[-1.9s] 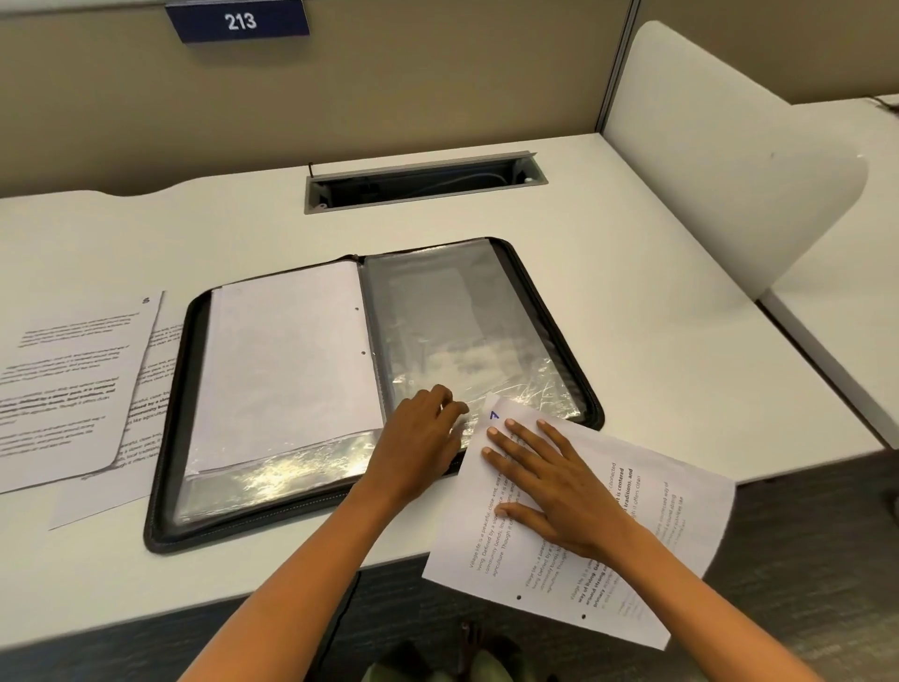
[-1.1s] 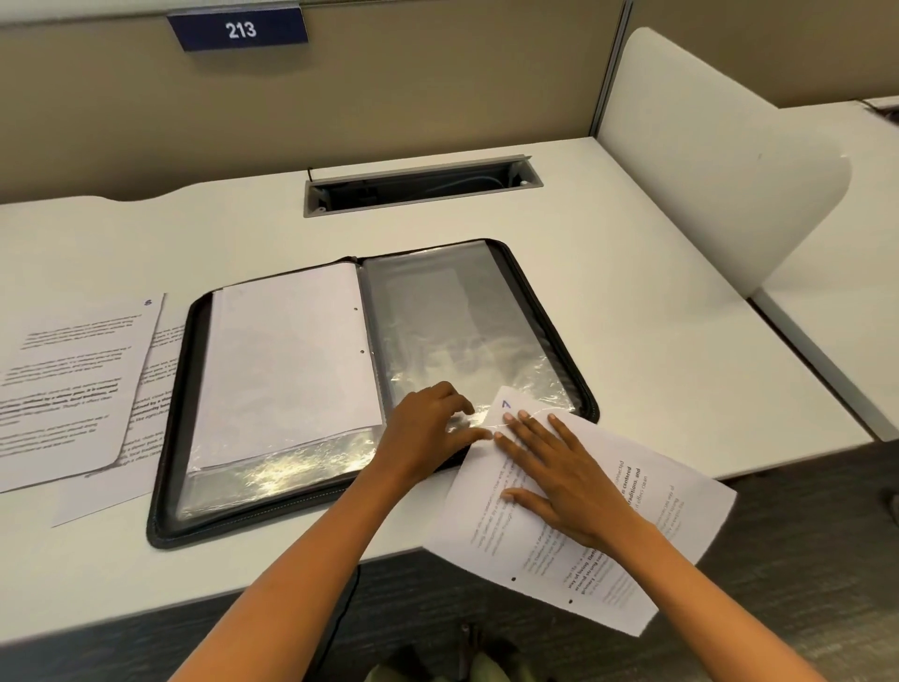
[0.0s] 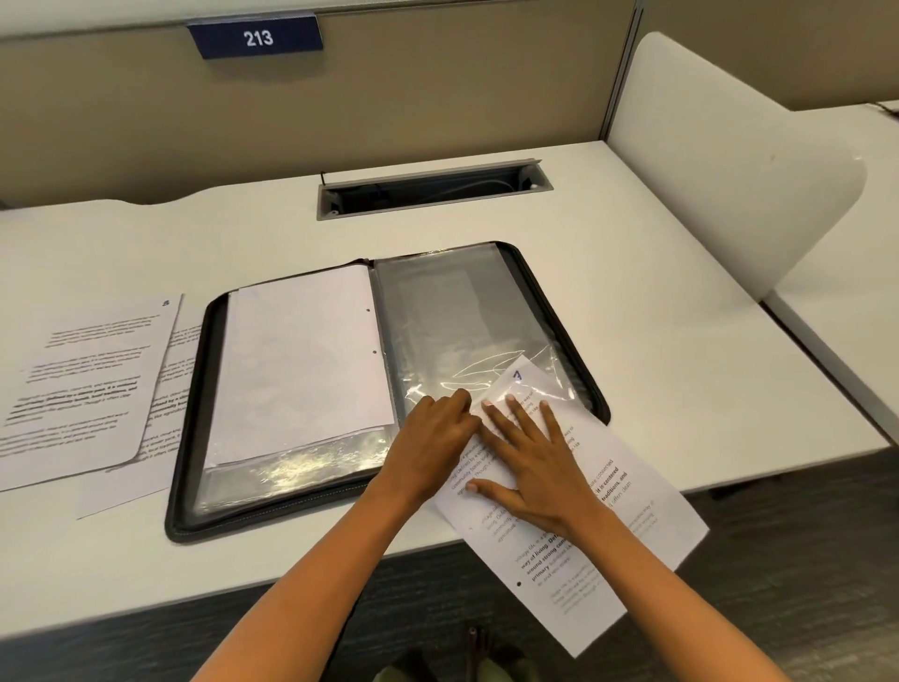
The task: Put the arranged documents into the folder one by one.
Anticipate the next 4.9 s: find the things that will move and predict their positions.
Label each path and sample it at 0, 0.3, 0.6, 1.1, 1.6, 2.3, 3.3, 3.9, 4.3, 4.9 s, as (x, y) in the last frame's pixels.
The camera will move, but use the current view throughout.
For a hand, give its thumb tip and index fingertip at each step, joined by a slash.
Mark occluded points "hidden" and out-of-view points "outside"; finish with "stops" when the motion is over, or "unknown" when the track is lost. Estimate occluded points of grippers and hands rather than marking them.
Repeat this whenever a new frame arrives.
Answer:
printed sheet numbered 7: (562, 499) (552, 502) (532, 500) (515, 495) (505, 459) (496, 408) (479, 363) (461, 323) (460, 326) (430, 326)
left hand: (469, 461)/(471, 431) (456, 455)/(464, 429) (444, 463)/(460, 419) (450, 470)/(459, 423) (447, 460)/(462, 423) (444, 465)/(460, 428) (447, 460)/(460, 417) (451, 462)/(466, 426) (446, 453)/(461, 416) (404, 430)/(413, 428)
right hand: (469, 477)/(475, 413) (466, 444)/(491, 401) (455, 430)/(481, 389) (483, 445)/(497, 408) (467, 429)/(481, 376) (459, 418)/(477, 381) (474, 446)/(485, 425) (465, 415)/(467, 382) (531, 409)/(524, 400) (456, 329)/(461, 332)

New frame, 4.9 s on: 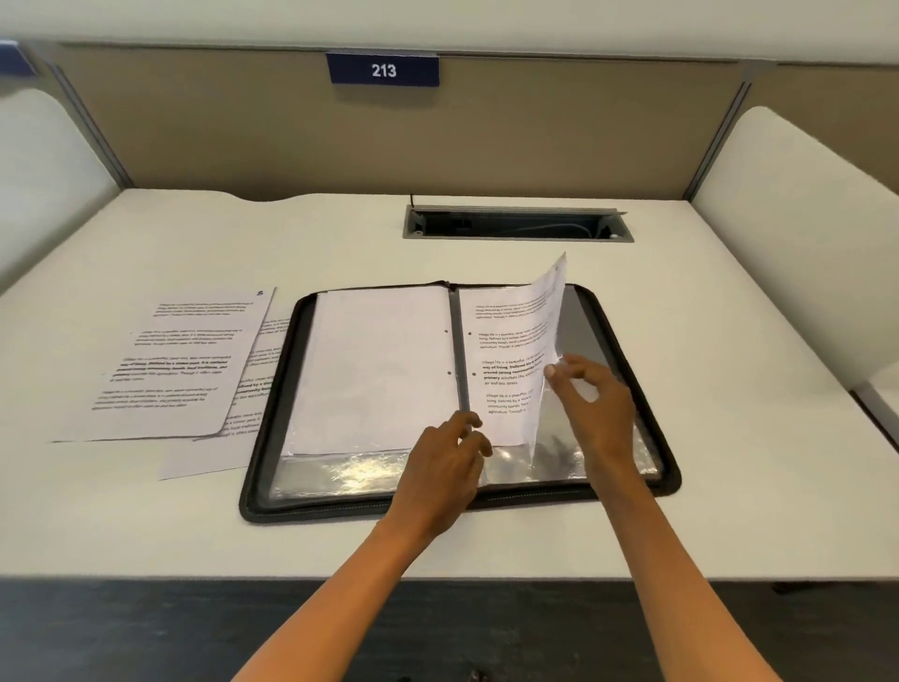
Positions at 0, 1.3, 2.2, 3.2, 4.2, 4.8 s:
printed sheet numbered 7: (514, 359) (373, 363) (379, 367) stops
printed sheet numbered 8: (176, 361) (161, 357) (165, 355) (516, 444) (688, 576) (671, 580)
left hand: (475, 455)/(484, 455) (222, 404)/(200, 400) (229, 377)/(228, 385) (480, 426)/(480, 402) (527, 458)/(524, 432) (533, 469)/(526, 443)
right hand: (546, 367)/(551, 371) (278, 446)/(303, 455) (306, 425)/(313, 414) (592, 436)/(584, 419) (582, 552)/(575, 491) (570, 570)/(562, 492)

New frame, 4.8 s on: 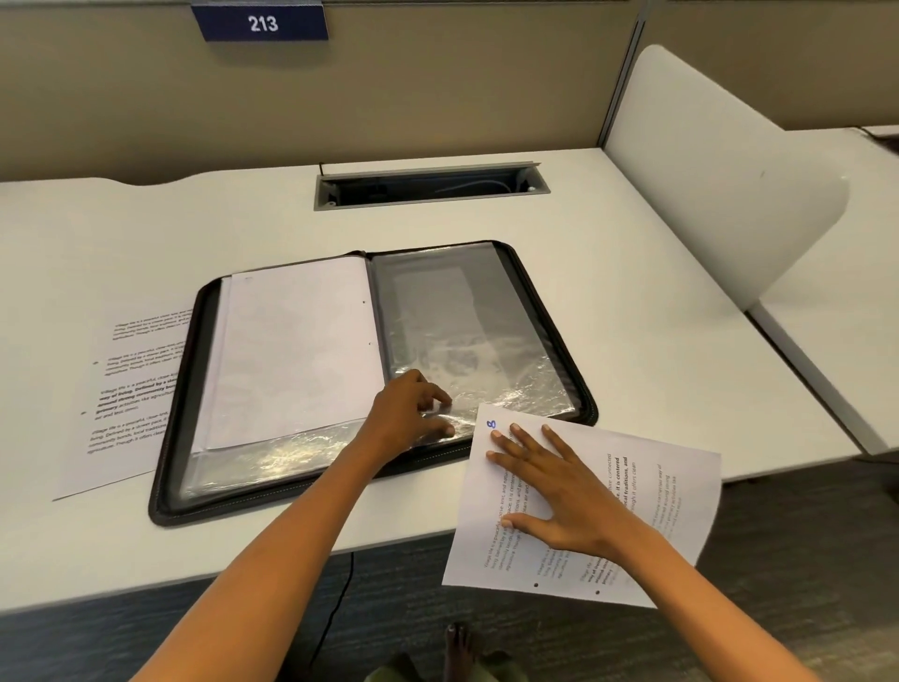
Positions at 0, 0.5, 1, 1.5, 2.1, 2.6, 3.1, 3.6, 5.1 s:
printed sheet numbered 8: (583, 506) (570, 503) (555, 510) (533, 511) (548, 504) (531, 486) (500, 477) (487, 429) (450, 314)
left hand: (458, 426)/(450, 402) (432, 398)/(436, 388) (438, 431)/(444, 409) (449, 420)/(466, 391) (448, 422)/(456, 406) (450, 417)/(458, 389) (443, 424)/(441, 416) (445, 428)/(445, 419) (437, 427)/(438, 418)
right hand: (497, 515)/(487, 443) (484, 508)/(472, 439) (486, 473)/(495, 422) (474, 489)/(473, 425) (484, 435)/(488, 402) (445, 423)/(458, 381) (461, 444)/(476, 414) (444, 400)/(462, 366) (443, 391)/(464, 382)

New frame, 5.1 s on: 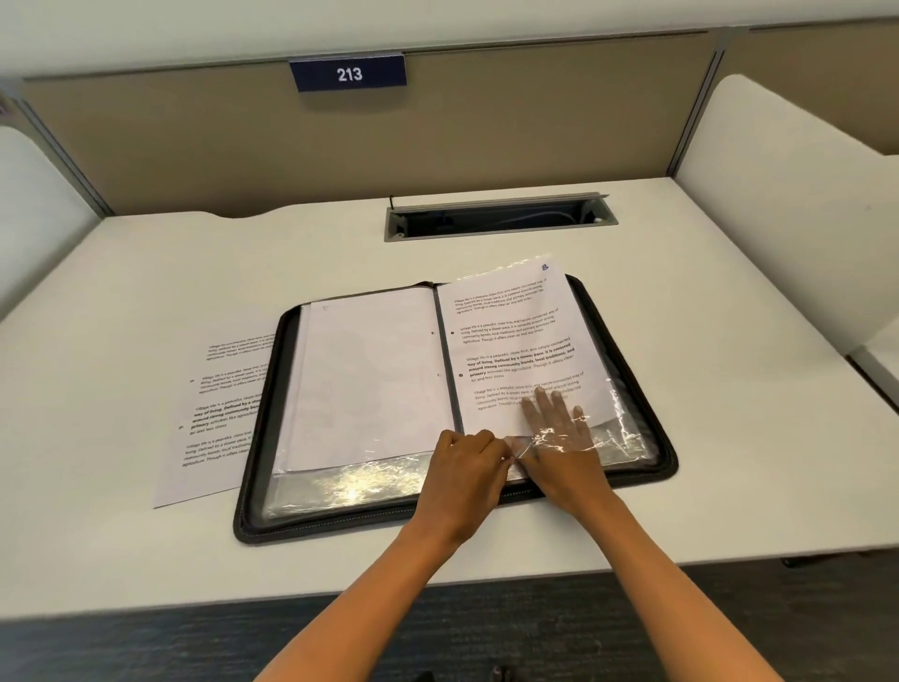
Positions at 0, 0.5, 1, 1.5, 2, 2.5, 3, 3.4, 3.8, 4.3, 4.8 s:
printed sheet numbered 8: (523, 352) (530, 355) (513, 359) (327, 377) (239, 368) stops
printed sheet numbered 9: (225, 408) (225, 408) (225, 408) (226, 406) (232, 408) (213, 362) (200, 327) (212, 271) (327, 326) (417, 388) (560, 460)
left hand: (507, 466)/(509, 457) (512, 463)/(514, 459) (510, 453)/(497, 445) (247, 430)/(254, 417) (184, 436)/(161, 442) (99, 351)/(104, 353) (67, 281)/(80, 279) (72, 227)/(77, 231) (258, 377)/(241, 372) (411, 423)/(382, 379) (509, 454)/(506, 419)
right hand: (513, 428)/(531, 418) (643, 458)/(648, 441) (570, 397)/(576, 403) (291, 462)/(300, 457) (280, 529)/(294, 463) (283, 523)/(300, 461) (304, 496)/(304, 444) (296, 491)/(307, 440) (390, 376)/(409, 366) (511, 403)/(524, 383) (499, 418)/(508, 384)

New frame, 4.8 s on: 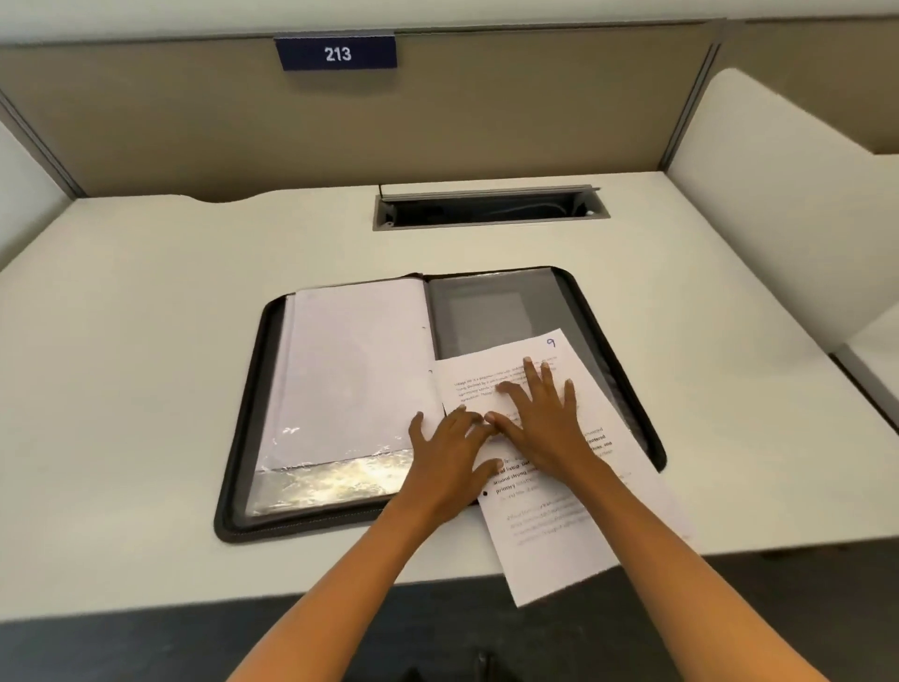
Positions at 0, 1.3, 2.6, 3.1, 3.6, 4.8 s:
printed sheet numbered 9: (551, 457) (652, 563) (626, 580) (626, 578) (596, 575) (581, 551)
left hand: (500, 451)/(497, 416) (519, 425)/(520, 416) (523, 461)/(532, 444) (527, 470)/(531, 460) (539, 447)/(546, 434) (523, 485)/(544, 451)
right hand: (491, 416)/(499, 380) (548, 552)/(536, 485) (556, 513)/(557, 464) (561, 516)/(573, 459) (605, 473)/(587, 464) (540, 509)/(540, 458)

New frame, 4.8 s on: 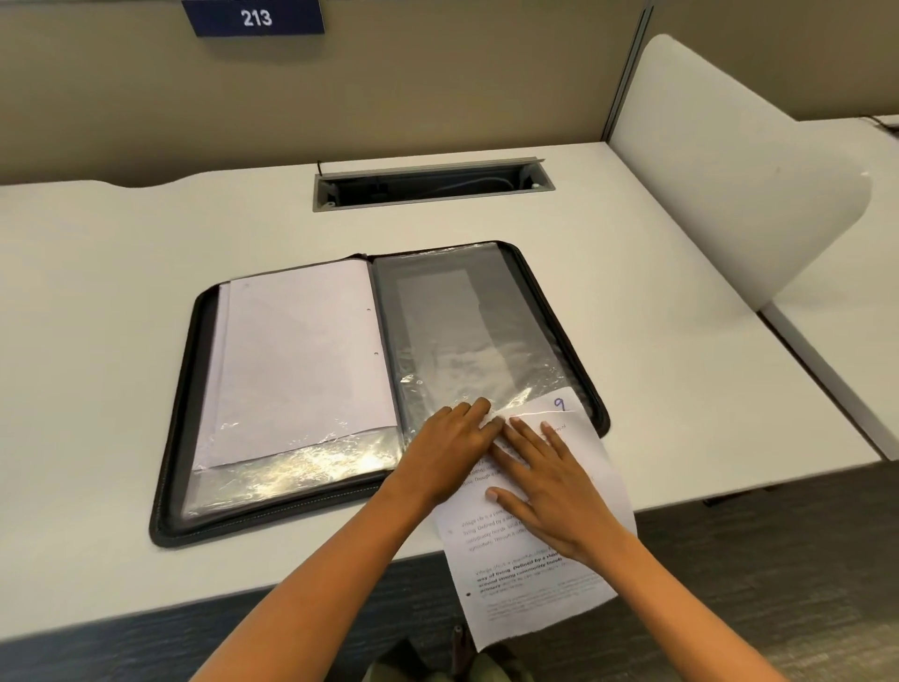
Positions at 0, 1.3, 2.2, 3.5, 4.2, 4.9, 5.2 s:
printed sheet numbered 9: (523, 518) (498, 464) (490, 387) (446, 328) stops
printed sheet numbered 10: hidden hidden hidden hidden (238, 367) (267, 338) (89, 275)
black zip folder with clear sleeves: (385, 377) (385, 377) (385, 377) (372, 371) (329, 359) (352, 338) (340, 355)
left hand: (473, 459)/(491, 424) (475, 444)/(492, 406) (471, 438)/(467, 402) (185, 432)/(141, 435) (169, 371)/(205, 403) (192, 371)/(200, 369) (46, 333)/(58, 335)
right hand: (488, 481)/(488, 431) (442, 409)/(432, 388) (486, 438)/(489, 411) (264, 510)/(292, 413) (280, 425)/(275, 348) (309, 387)/(305, 317) (297, 459)/(224, 391)

